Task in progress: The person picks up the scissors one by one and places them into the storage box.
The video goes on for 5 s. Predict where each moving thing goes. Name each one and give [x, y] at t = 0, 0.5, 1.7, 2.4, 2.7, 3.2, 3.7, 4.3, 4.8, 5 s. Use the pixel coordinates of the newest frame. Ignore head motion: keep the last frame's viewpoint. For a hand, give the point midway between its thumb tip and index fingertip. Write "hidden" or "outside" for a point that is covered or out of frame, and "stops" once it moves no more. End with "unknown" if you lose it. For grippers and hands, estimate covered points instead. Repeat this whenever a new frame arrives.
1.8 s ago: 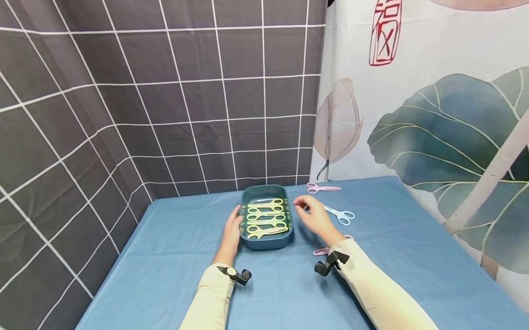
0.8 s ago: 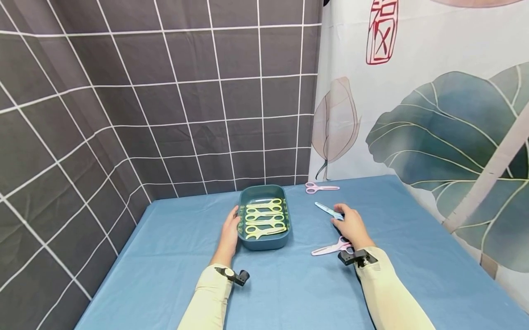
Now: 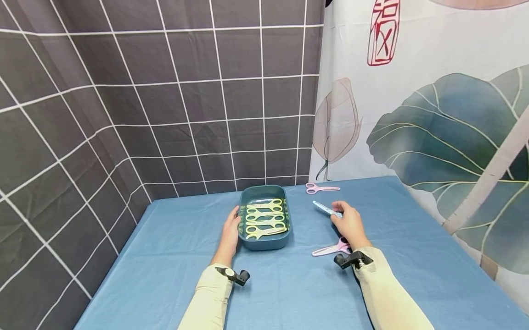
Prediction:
light blue scissors: [329, 211] [303, 194] [262, 209] [260, 216] [260, 216] [260, 216] [260, 216] [265, 217] stops
right hand: [338, 211] [311, 194] [265, 208] [262, 214] [262, 215] [263, 215] [262, 215] [266, 202] [308, 198] [327, 196]

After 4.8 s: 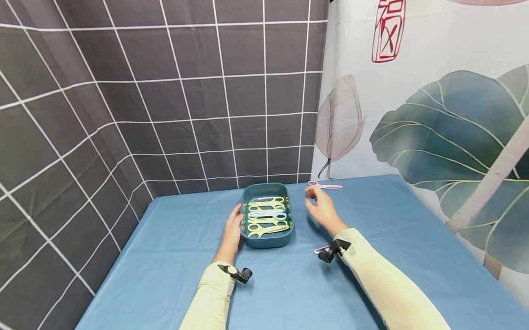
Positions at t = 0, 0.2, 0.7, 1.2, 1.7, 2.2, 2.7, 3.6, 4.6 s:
pink scissors: [323, 186] [323, 186] [323, 186] [323, 186] [322, 186] [318, 194] [310, 187] [264, 197] [263, 203]
right hand: [310, 196] [330, 194] [354, 197] [341, 190] [333, 189] [329, 196] [320, 189] [272, 196] [274, 202]

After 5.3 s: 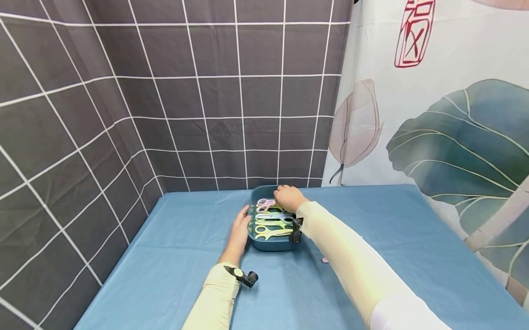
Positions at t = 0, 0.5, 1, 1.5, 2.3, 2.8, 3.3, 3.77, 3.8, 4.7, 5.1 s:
pink scissors: [326, 260] [326, 260] [326, 260] [326, 260] [326, 260] [351, 256] [353, 243] [345, 235] [345, 235] [280, 215] [270, 224]
right hand: [280, 203] [280, 204] [283, 206] [281, 196] [348, 230] [347, 244] [354, 235] [349, 233] [348, 232] [283, 211] [272, 223]

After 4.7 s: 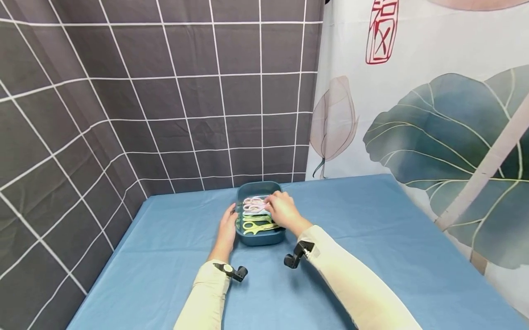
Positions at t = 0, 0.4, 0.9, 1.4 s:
pink scissors: [264, 207] [255, 217] [257, 221] [257, 221]
right hand: [269, 206] [258, 218] [262, 222] [262, 221]

